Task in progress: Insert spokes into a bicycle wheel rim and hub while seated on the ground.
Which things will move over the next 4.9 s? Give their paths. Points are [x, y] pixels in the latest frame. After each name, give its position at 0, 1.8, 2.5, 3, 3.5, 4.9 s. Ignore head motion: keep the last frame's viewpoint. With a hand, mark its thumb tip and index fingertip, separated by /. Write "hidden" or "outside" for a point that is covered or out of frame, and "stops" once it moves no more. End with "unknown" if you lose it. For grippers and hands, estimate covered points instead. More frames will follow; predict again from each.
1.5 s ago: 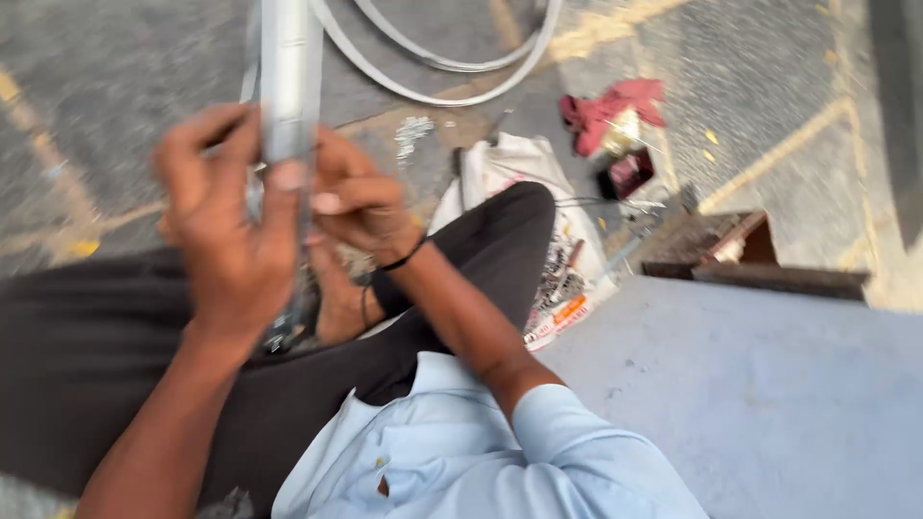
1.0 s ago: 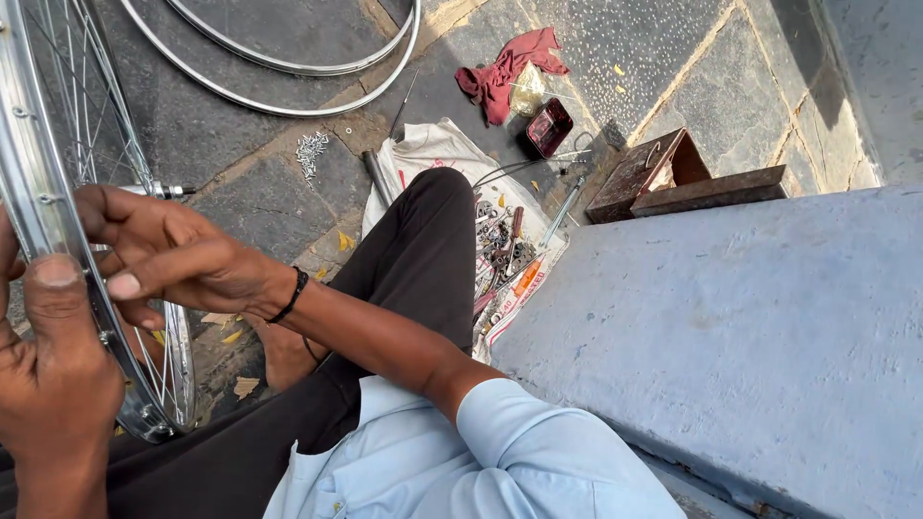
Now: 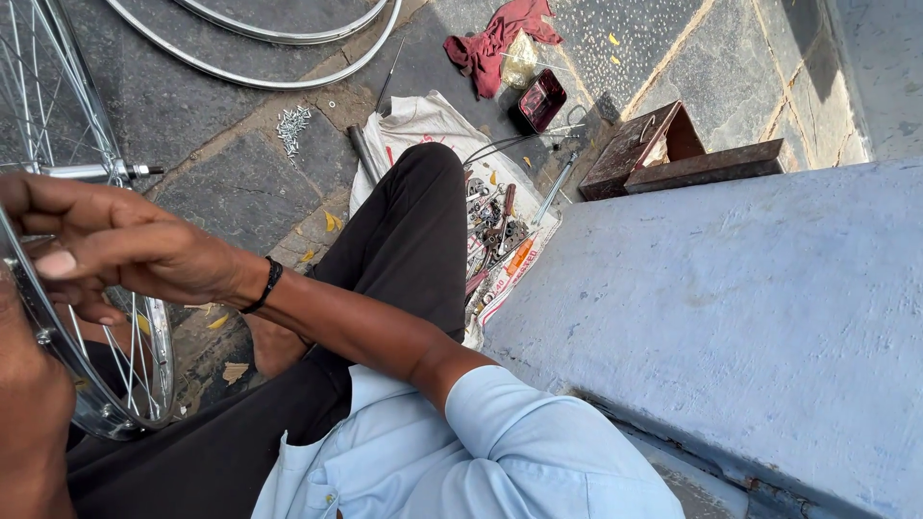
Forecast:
spoked bicycle wheel: [75, 216] hidden [88, 337] [99, 339] [92, 327] [112, 306]
round metal spoke wrench: hidden [148, 30] [125, 315] [115, 339] [100, 338] [89, 368]
right hand: [61, 249]/outside [121, 21]/[138, 25] [120, 343]/[121, 303] [126, 370]/[112, 323] [127, 361]/[109, 322] [106, 382]/[38, 345]

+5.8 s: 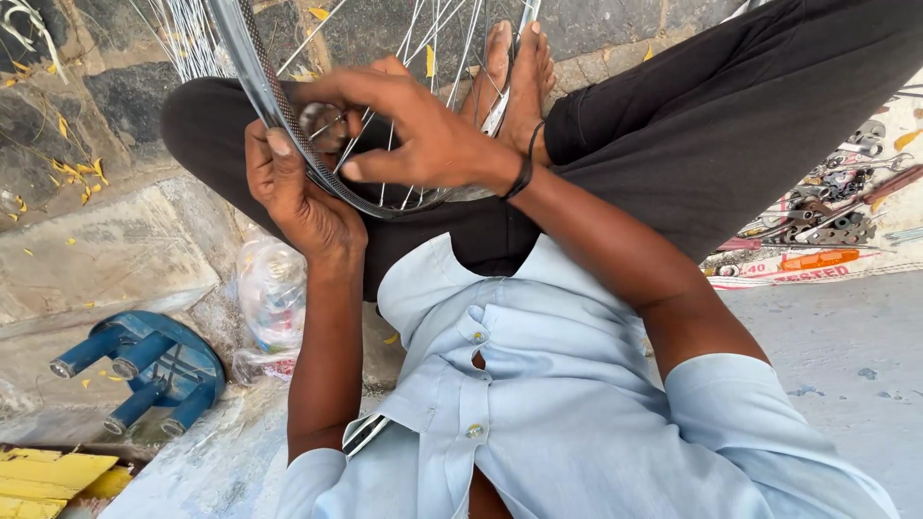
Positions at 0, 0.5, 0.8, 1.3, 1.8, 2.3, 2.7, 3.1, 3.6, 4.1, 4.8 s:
spoked bicycle wheel: [368, 72] [370, 69] [373, 68] [354, 51] outside outside outside outside outside outside outside
round metal spoke wrench: [323, 127] [329, 124] [332, 123] outside [509, 8] [599, 14] stops
left hand: [277, 130]/[294, 122] [284, 138]/[300, 134] [286, 138]/[305, 129] [268, 58]/[292, 72] outside [421, 1]/outside [436, 12]/outside [428, 8]/outside [432, 14]/outside [429, 6]/outside [435, 9]/outside
right hand: [348, 148]/[320, 85] [341, 141]/[315, 77] [335, 150]/[315, 86] [311, 58]/[309, 26] unknown

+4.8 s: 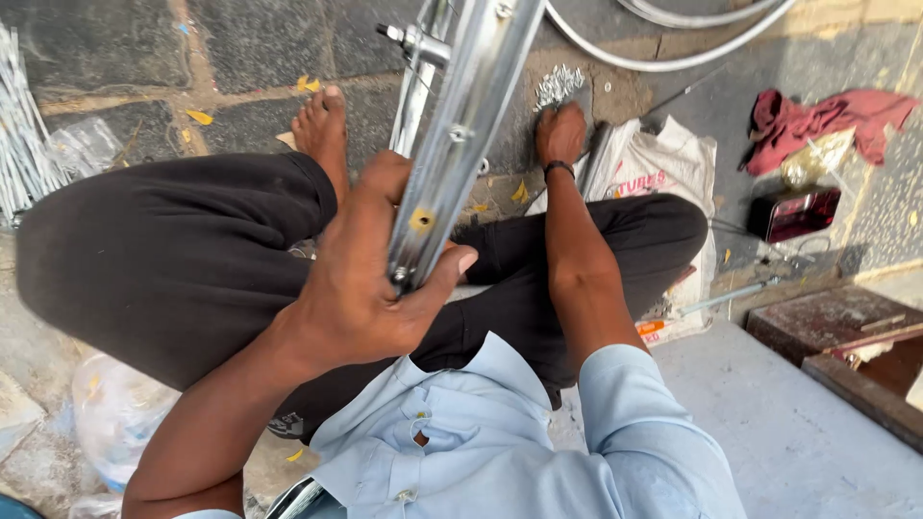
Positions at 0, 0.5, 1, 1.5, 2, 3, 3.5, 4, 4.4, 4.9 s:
spoked bicycle wheel: [450, 123] [357, 175] [314, 187] [304, 192] [321, 178] [315, 174] [305, 184] [382, 233] [404, 215] [411, 173]
left hand: [467, 258]/[435, 177] [429, 279]/[384, 221] [414, 283]/[375, 227] [421, 288]/[372, 239] [427, 278]/[390, 219] [430, 278]/[390, 219] [416, 274]/[375, 232] [364, 274]/[346, 192] [298, 238]/[273, 142] [279, 228]/[231, 116]
right hand: [555, 106]/[564, 110] [537, 252]/[525, 219] [358, 298]/[326, 288] [373, 280]/[334, 287] [372, 274]/[376, 279] [378, 279]/[350, 263] [367, 273]/[373, 271] [399, 234]/[364, 188] [360, 250]/[299, 190] [391, 254]/[328, 204]

